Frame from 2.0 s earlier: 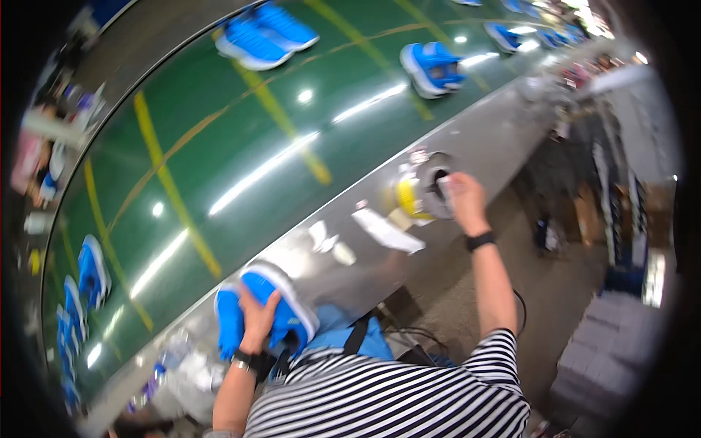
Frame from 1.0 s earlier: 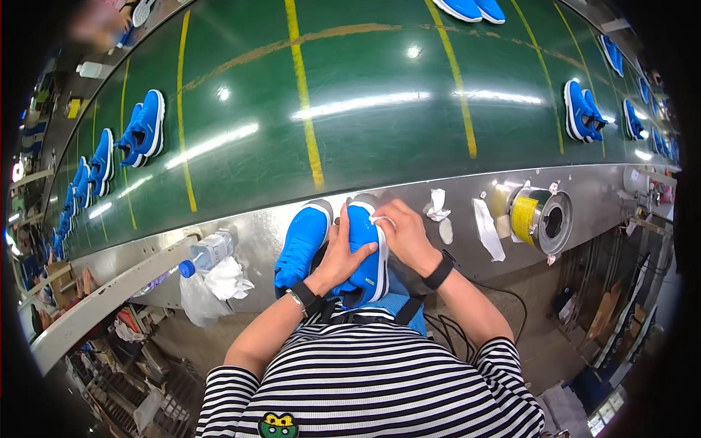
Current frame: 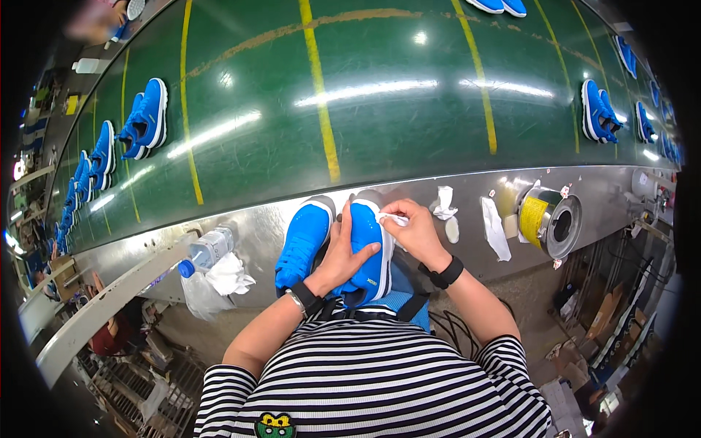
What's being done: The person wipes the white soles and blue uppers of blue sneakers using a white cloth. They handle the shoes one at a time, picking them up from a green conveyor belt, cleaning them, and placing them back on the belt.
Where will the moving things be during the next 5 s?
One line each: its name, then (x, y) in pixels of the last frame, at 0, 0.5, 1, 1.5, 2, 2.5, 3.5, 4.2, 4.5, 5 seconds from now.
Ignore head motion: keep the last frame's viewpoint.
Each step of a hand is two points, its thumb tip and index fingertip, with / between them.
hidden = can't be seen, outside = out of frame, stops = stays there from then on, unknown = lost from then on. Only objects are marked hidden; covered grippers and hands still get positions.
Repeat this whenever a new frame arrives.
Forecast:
blue sneaker with white sole: (369, 250) (368, 249) (369, 249) (371, 248) (371, 248) (370, 249) (370, 250) (383, 248) (374, 254) (376, 256)
blue sneaker with white sole: (303, 244) (303, 244) (303, 244) (303, 244) (303, 244) (303, 244) (303, 244) (303, 244) (318, 240) (321, 243)
white cloth: (392, 221) (397, 224) (400, 219) (399, 221) (399, 221) (400, 220) (401, 246) (491, 237) stops
left hand: (376, 248)/(345, 201) (376, 248)/(345, 201) (376, 247)/(346, 202) (377, 247)/(345, 202) (376, 248)/(345, 202) (376, 248)/(345, 202) (375, 245)/(345, 201) (283, 282)/(272, 242) (305, 261)/(310, 247) (309, 269)/(315, 251)
right hand: (383, 220)/(385, 213) (385, 217)/(384, 214) (382, 214)/(384, 209) (382, 212)/(384, 209) (380, 213)/(382, 210) (380, 215)/(381, 213) (402, 240)/(398, 235) (395, 283)/(409, 242) (391, 267)/(397, 232) (393, 268)/(395, 238)

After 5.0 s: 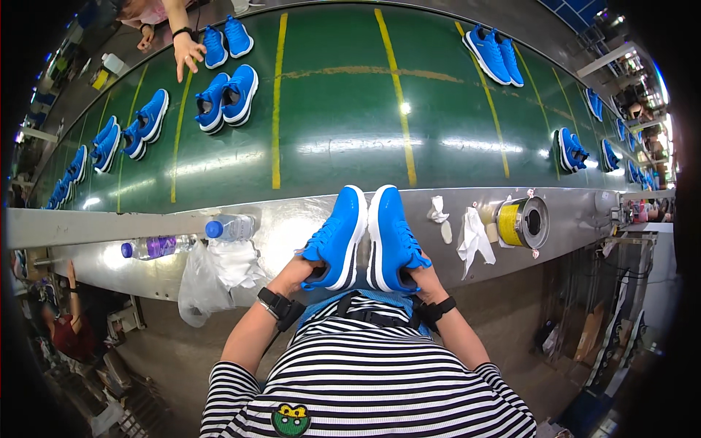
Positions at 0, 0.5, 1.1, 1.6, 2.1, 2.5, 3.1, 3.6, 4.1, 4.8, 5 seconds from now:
blue sneaker with white sole: (392, 239) (391, 236) (395, 234) (387, 228) (395, 224) (398, 226) (390, 230) (383, 240) stops
blue sneaker with white sole: (338, 239) (337, 238) (339, 234) (340, 230) (354, 228) (351, 235) (350, 231) (340, 267) (375, 296) (379, 305) (379, 310)
white cloth: (478, 238) (478, 238) (478, 238) hidden hidden hidden hidden (477, 237) (476, 237) (422, 283) (415, 287)
left hand: (324, 263)/(329, 249) (323, 262)/(330, 251) (326, 260)/(331, 247) (329, 241)/(334, 236) (346, 265)/(319, 217) (339, 267)/(321, 229) (339, 268)/(318, 234) (318, 296)/(323, 246) (336, 308)/(369, 265) (340, 310)/(379, 272) (340, 315)/(383, 277)
right hand: (400, 263)/(400, 239) (401, 260)/(399, 240) (403, 255)/(404, 232) (403, 234)/(397, 226) (390, 255)/(406, 216) (393, 257)/(422, 219) (392, 262)/(407, 227) (470, 225)/(473, 220) (473, 221)/(475, 218) (422, 288)/(418, 282) (409, 293)/(408, 287)

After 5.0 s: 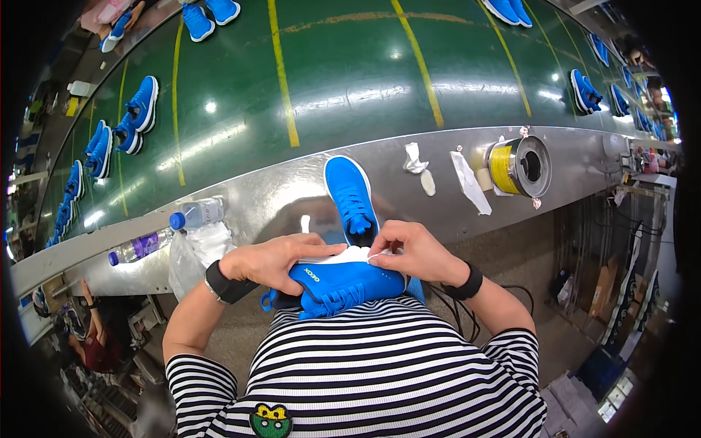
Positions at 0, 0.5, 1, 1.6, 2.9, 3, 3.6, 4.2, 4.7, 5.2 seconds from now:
blue sneaker with white sole: (343, 284) (341, 289) (340, 289) (340, 289) (335, 291) (335, 291) (337, 290) (315, 230) (288, 215) (289, 213)
white cloth: (378, 256) (378, 258) (385, 263) (379, 261) (374, 263) (376, 263) (363, 262) (340, 254) (281, 237) (284, 221)
left hand: (302, 292)/(345, 246) (299, 297)/(343, 253) (299, 301)/(340, 255) (299, 301)/(340, 256) (295, 301)/(335, 257) (295, 302)/(335, 257) (300, 301)/(333, 239) (292, 266)/(274, 206) (289, 254)/(264, 219) (293, 249)/(264, 214)
right hand: (376, 261)/(375, 255) (371, 268)/(378, 266) (381, 273)/(387, 269) (372, 270)/(377, 266) (371, 274)/(377, 270) (372, 274)/(378, 270) (362, 273)/(368, 266) (363, 226)/(361, 219) (289, 233)/(293, 228) (294, 213)/(298, 211)

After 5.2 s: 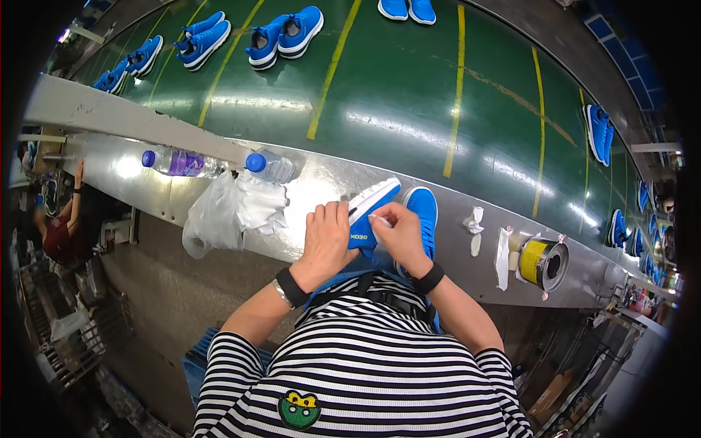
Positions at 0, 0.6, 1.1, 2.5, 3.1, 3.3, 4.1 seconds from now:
blue sneaker with white sole: (421, 221) (421, 221) (421, 221) (421, 221) (421, 221) (422, 226) (541, 153)
blue sneaker with white sole: (368, 215) (363, 214) (350, 229) (366, 216) (383, 218) (406, 230) (528, 138)
blue sneaker with white sole: (266, 43) (266, 43) (266, 43) (266, 43) (266, 43) (266, 43) (318, 21)
blue sneaker with white sole: (299, 31) (299, 31) (299, 31) (299, 31) (299, 31) (299, 31) (355, 16)
white cloth: (378, 222) (386, 246) (367, 247) (510, 237) (513, 259) stops
left hand: (351, 248)/(346, 204) (357, 234)/(340, 199) (339, 220)/(339, 214) (344, 200)/(364, 205) (347, 216)/(362, 222) (362, 230)/(369, 233) (326, 81)/(326, 57)
right hand: (374, 218)/(377, 218) (400, 235)/(396, 231) (367, 235)/(368, 232) (520, 225)/(521, 219) (461, 266)/(462, 252) (403, 283)/(400, 254) (509, 183)/(518, 170)

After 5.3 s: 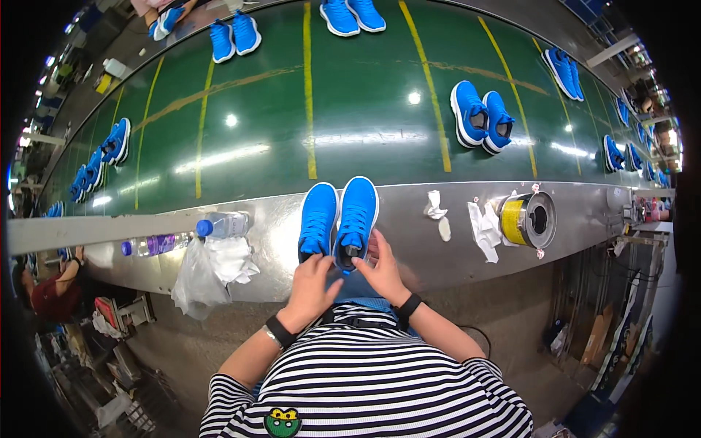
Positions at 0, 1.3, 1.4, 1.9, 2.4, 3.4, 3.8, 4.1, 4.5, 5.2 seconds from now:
blue sneaker with white sole: (318, 222) (324, 235) (324, 236) (320, 236) (315, 236) (313, 244) stops
blue sneaker with white sole: (356, 221) (380, 231) (380, 230) (384, 232) (386, 233) (368, 241) (353, 282) (373, 316) (380, 328) (381, 328)
small off-white oval cleaning pad: (445, 229) (445, 229) (445, 229) (445, 229) (445, 229) (445, 229) (442, 226) (441, 268) (402, 288) (413, 295)
left hand: (335, 280)/(327, 258) (318, 259)/(322, 246) (317, 254)/(321, 243) (309, 254)/(307, 231) (304, 256)/(290, 225) (377, 246)/(348, 215) (361, 295)/(348, 252) (385, 312)/(369, 290) (400, 320)/(381, 294) (393, 326)/(384, 296)
right hand: (352, 263)/(375, 230) (392, 254)/(388, 238) (392, 252)/(390, 231) (394, 255)/(399, 224) (399, 260)/(404, 228) (378, 271)/(384, 244) (439, 229)/(449, 228) (441, 267)/(437, 272) (404, 297)/(415, 298) (415, 301)/(424, 298)

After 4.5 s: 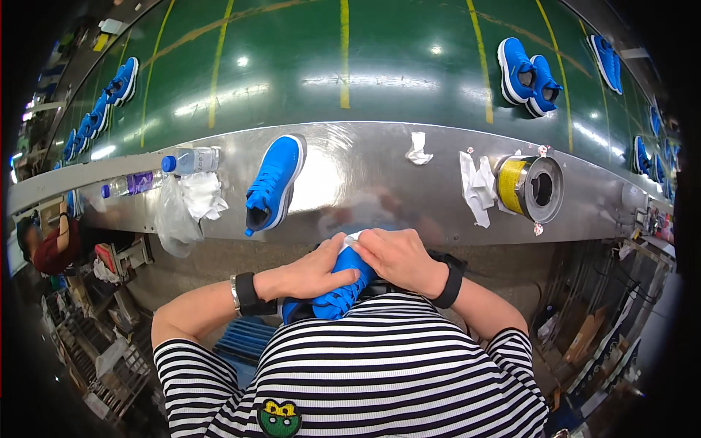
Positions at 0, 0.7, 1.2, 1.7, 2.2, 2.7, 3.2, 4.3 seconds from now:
blue sneaker with white sole: (337, 280) (337, 280) (336, 281) (329, 283) (324, 279) (320, 274) (320, 266) (318, 266)
small off-white oval cleaning pad: (353, 240) (365, 250) (365, 256) (339, 248) (349, 253) (345, 256) (372, 208) (343, 224)
left hand: (355, 275)/(345, 242) (347, 280)/(347, 245) (347, 282)/(343, 255) (341, 285)/(343, 251) (336, 284)/(339, 248) (327, 275)/(331, 244) (325, 269)/(334, 236) (326, 256)/(323, 230)
right hand: (362, 250)/(376, 253) (374, 256)/(386, 255) (369, 263)/(381, 261) (350, 261)/(367, 260) (356, 261)/(373, 261) (351, 264)/(359, 262) (372, 207)/(373, 212) (346, 232)/(356, 239)

